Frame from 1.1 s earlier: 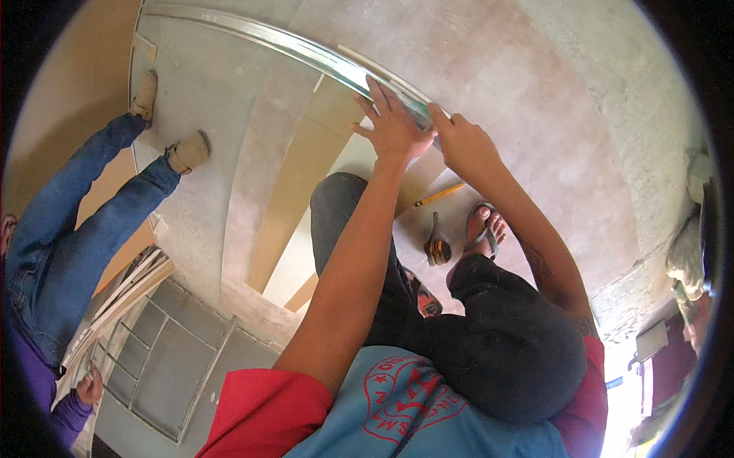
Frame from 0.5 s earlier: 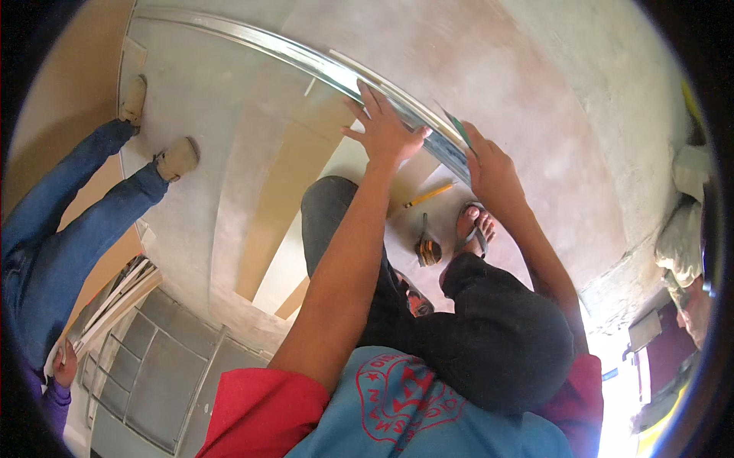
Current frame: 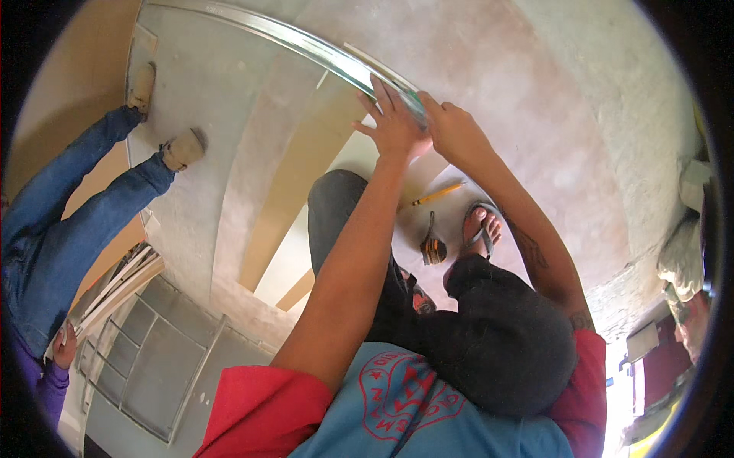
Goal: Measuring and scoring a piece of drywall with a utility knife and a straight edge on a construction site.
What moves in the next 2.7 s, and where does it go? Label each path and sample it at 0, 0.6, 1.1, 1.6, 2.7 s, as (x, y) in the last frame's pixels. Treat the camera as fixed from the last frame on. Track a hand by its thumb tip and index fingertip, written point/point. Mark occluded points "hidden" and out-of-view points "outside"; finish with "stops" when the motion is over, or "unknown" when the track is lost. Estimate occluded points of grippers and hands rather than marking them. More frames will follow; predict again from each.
green utility knife: (417, 102) (448, 114) (420, 104) (512, 189) (433, 97)
long metal straight edge: (362, 76) (370, 80) (366, 79) (374, 83) (444, 66)
left hand: (433, 126)/(381, 85) (438, 129)/(382, 83) (434, 123)/(385, 84) (440, 134)/(385, 86) (439, 139)/(388, 102)
right hand: (435, 124)/(425, 98) (458, 133)/(455, 106) (441, 127)/(430, 103) (496, 204)/(520, 184) (438, 109)/(444, 97)

